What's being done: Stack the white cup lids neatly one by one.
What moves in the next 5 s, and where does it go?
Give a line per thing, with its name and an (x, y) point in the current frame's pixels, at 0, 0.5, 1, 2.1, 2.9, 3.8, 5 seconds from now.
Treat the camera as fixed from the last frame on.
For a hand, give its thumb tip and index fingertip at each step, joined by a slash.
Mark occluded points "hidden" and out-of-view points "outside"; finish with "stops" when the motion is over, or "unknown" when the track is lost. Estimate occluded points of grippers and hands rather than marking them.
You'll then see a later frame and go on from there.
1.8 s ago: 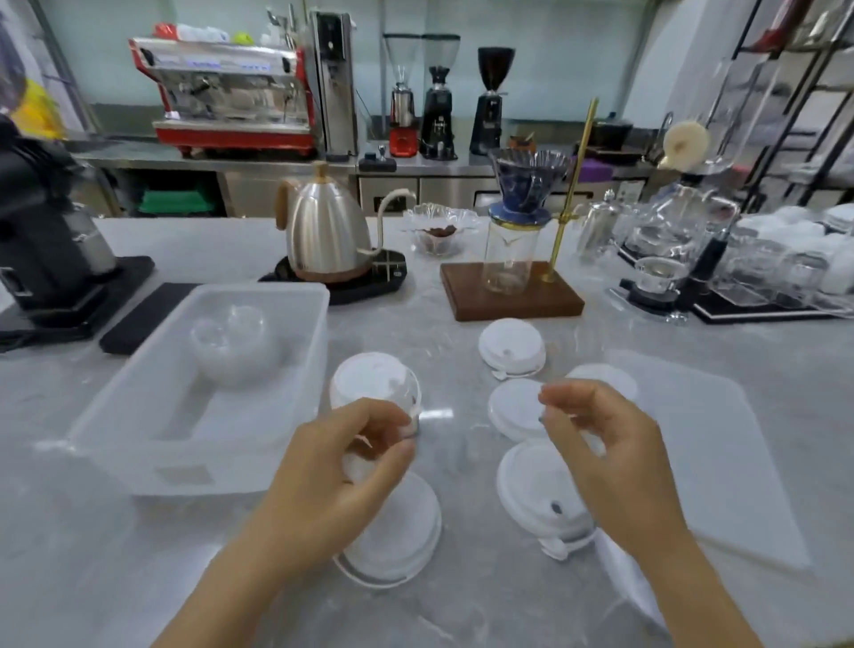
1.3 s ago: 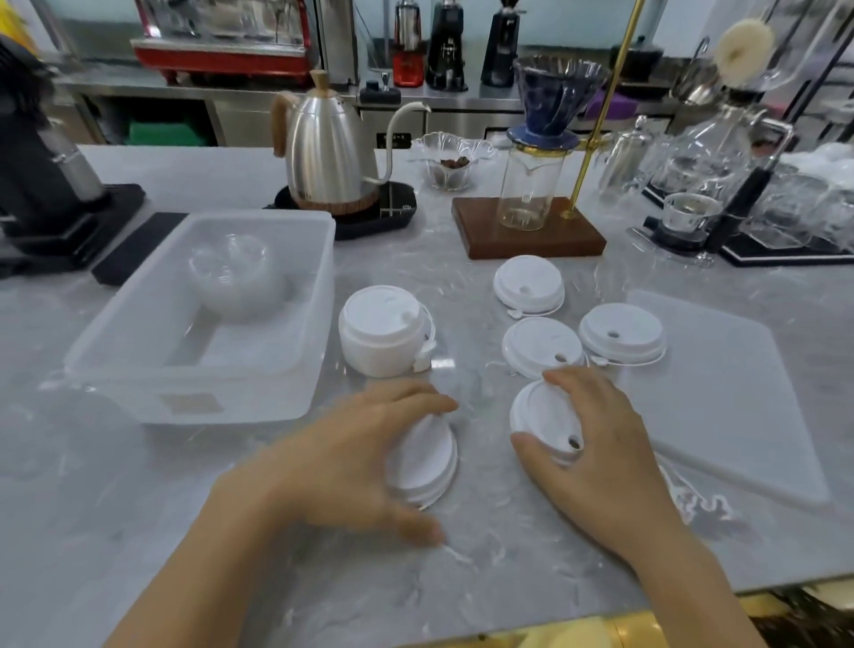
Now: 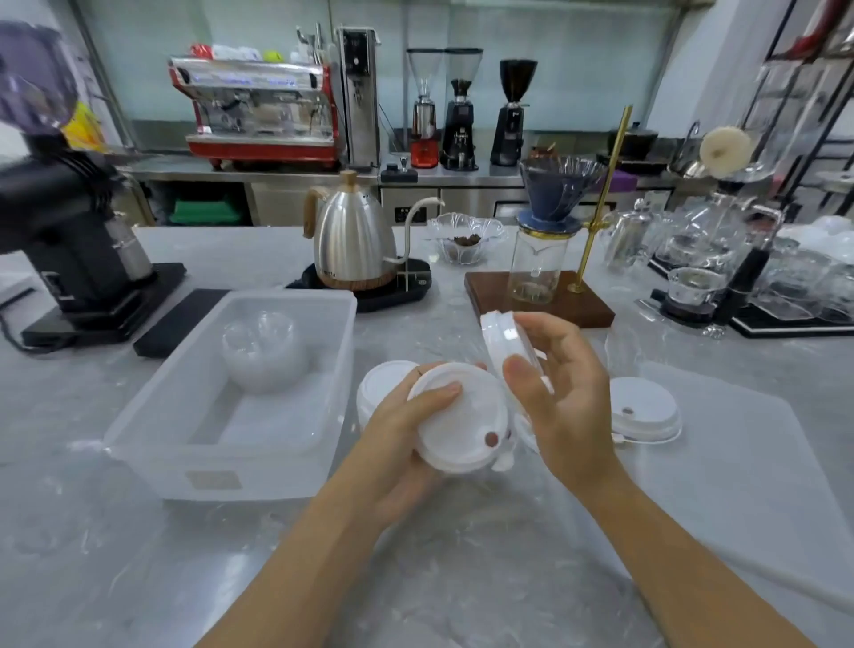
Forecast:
white cup lid: (459, 417) (431, 410) (421, 417) (459, 425) (463, 413) (461, 419) (467, 418)
white cup lid: (514, 358) (460, 408) (455, 414) (477, 421) (479, 409) (478, 415) hidden
white cup lid: (526, 428) (526, 428) (526, 428) (526, 428) (526, 428) (545, 417) (493, 409)
left hand: (465, 388)/(468, 374) (414, 366)/(467, 372) (409, 358)/(475, 375) (504, 415)/(493, 402) (511, 443)/(476, 344) (492, 425)/(478, 362) (494, 423)/(473, 355)
right hand: (510, 357)/(516, 318) (439, 441)/(462, 353) (432, 475)/(451, 353) (462, 483)/(460, 371) (526, 389)/(513, 316) (516, 439)/(535, 371) (504, 427)/(479, 359)

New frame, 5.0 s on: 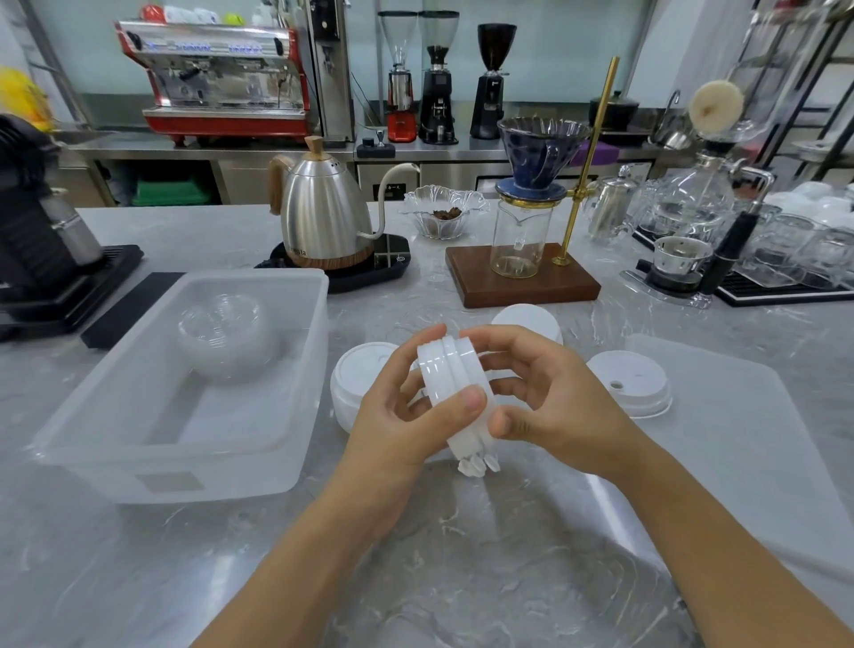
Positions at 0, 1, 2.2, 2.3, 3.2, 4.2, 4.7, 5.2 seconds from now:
white cup lid: (630, 383) (630, 383) (604, 376) (602, 375) (474, 391) stops
left hand: (477, 404)/(454, 331) (470, 406)/(451, 329) (459, 394)/(453, 334) (457, 392)/(451, 333) (458, 388)/(448, 335) (461, 392)/(449, 333) (467, 401)/(452, 336) (464, 402)/(454, 336)
right hand: (487, 410)/(460, 335) (457, 456)/(455, 334) (579, 382)/(617, 350) (579, 381)/(613, 343) (484, 422)/(472, 330) (474, 428)/(464, 337) (479, 406)/(465, 332) (511, 369)/(521, 328)

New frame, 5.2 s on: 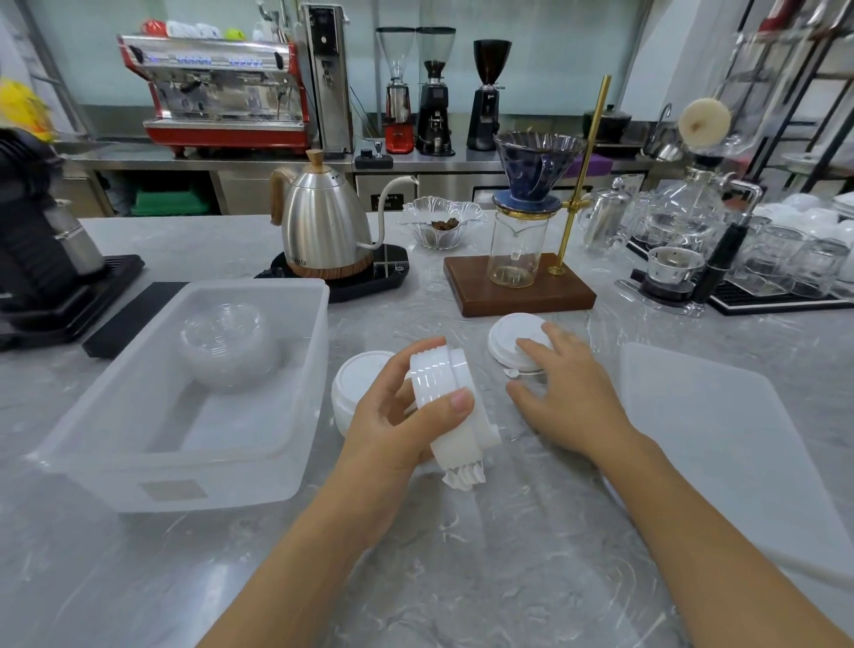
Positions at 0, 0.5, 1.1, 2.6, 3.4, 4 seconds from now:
white cup lid: (519, 339) (522, 371) (509, 338) (462, 401) (475, 400) (470, 395)
white cup lid: hidden (525, 337) (525, 337) (525, 337) (514, 355) (512, 357)
left hand: (464, 409)/(454, 344) (468, 407)/(453, 344) (444, 384)/(447, 338) (457, 401)/(446, 354) (461, 403)/(455, 354) (452, 394)/(451, 356)
right hand: (509, 377)/(518, 337) (501, 393)/(529, 375) (509, 378)/(517, 299) (461, 449)/(451, 344) (499, 370)/(515, 364) (490, 366)/(516, 331)

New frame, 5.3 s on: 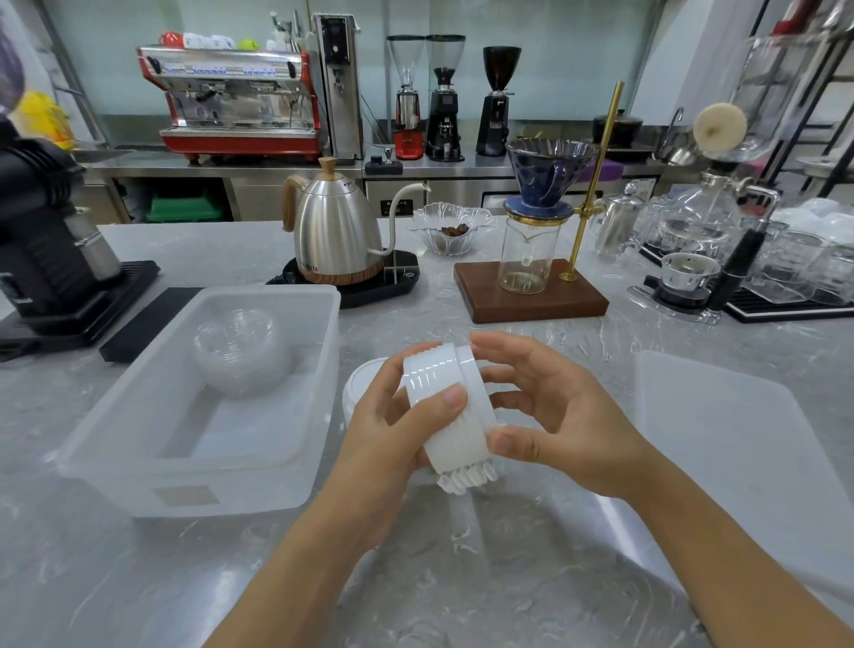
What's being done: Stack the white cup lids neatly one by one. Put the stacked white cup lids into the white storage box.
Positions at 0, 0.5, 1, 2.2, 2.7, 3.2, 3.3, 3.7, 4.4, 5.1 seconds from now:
stack of white cup lids: hidden hidden hidden (471, 400) (468, 398) (233, 275) (216, 294) (216, 302) (264, 336) (276, 336)
left hand: (458, 393)/(447, 351) (459, 401)/(447, 350) (464, 406)/(446, 343) (462, 393)/(473, 374) (465, 401)/(455, 368) (276, 270)/(250, 254) (250, 281)/(232, 276) (270, 309)/(234, 335) (304, 322)/(242, 342) (253, 304)/(267, 314)
right hand: (485, 426)/(470, 335) (478, 431)/(469, 344) (485, 425)/(466, 344) (508, 387)/(490, 343) (496, 397)/(488, 342) (302, 274)/(293, 234) (271, 284)/(258, 252) (271, 297)/(264, 272) (333, 323)/(299, 292) (328, 300)/(321, 284)

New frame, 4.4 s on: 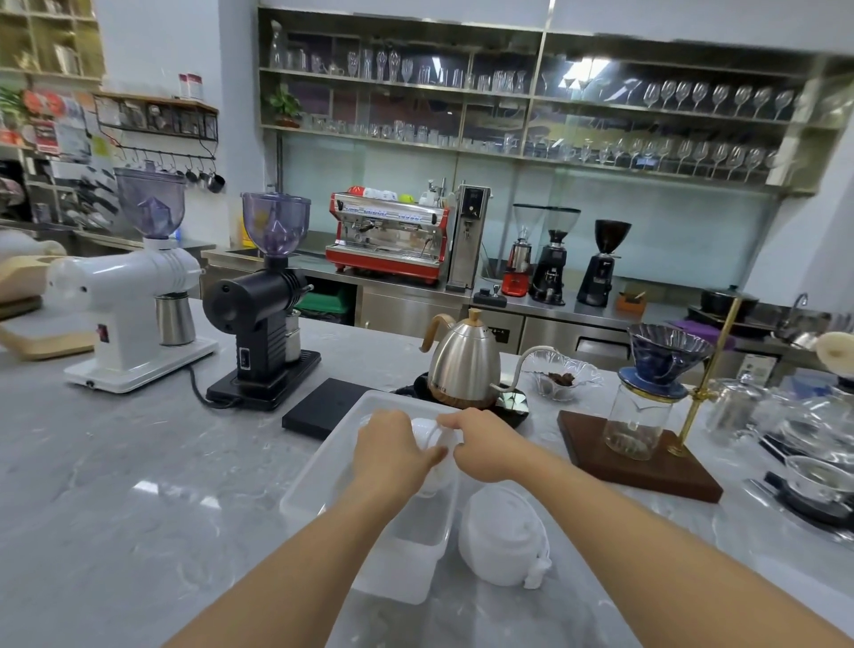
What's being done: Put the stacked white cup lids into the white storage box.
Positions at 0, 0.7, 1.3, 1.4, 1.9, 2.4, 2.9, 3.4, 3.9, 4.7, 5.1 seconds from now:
stack of white cup lids: (503, 536) (503, 536) (503, 536) (503, 536) (518, 538) (560, 515) (404, 421) (376, 475) (372, 512) (372, 515) (361, 522)
left hand: (445, 439)/(404, 445) (419, 418)/(425, 427) (530, 588)/(541, 581) (519, 597)/(514, 562) (497, 588)/(507, 550) (550, 591)/(529, 527) (385, 403)/(377, 402) (351, 457)/(365, 453) (368, 461)/(357, 467) (384, 496)/(373, 491) (373, 486)/(364, 492)
right hand: (466, 445)/(440, 412) (467, 426)/(460, 410) (542, 488)/(532, 485) (542, 489)/(527, 489) (533, 495)/(506, 496) (565, 483)/(552, 468) (415, 377)/(413, 381) (362, 503)/(371, 465) (340, 529)/(359, 499) (408, 469)/(387, 455) (442, 449)/(438, 405)

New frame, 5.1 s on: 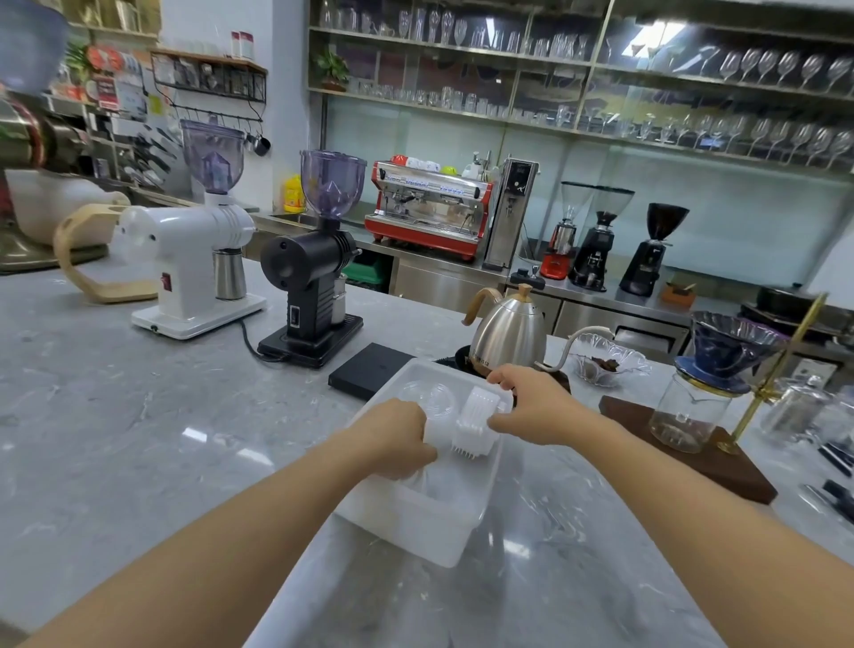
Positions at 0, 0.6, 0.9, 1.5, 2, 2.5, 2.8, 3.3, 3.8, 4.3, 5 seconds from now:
stack of white cup lids: (478, 422) (462, 428) (460, 429) (461, 438) (455, 445) (455, 437) (461, 408) (439, 433) (435, 446) (437, 462) (445, 471)
left hand: (417, 448)/(408, 452) (428, 451)/(411, 463) (427, 450)/(408, 460) (423, 451)/(405, 469) (425, 446)/(408, 465) (425, 450)/(410, 466) (417, 443)/(408, 465) (411, 444)/(404, 468) (406, 443)/(406, 465) (434, 489)/(410, 467) (431, 489)/(416, 469)
right hand: (488, 419)/(486, 376) (454, 456)/(470, 401) (464, 451)/(465, 396) (436, 405)/(462, 389) (439, 408)/(457, 400) (451, 407)/(467, 400) (451, 384)/(446, 367) (451, 443)/(420, 396) (452, 448)/(424, 432) (432, 487)/(416, 447) (438, 473)/(415, 449)

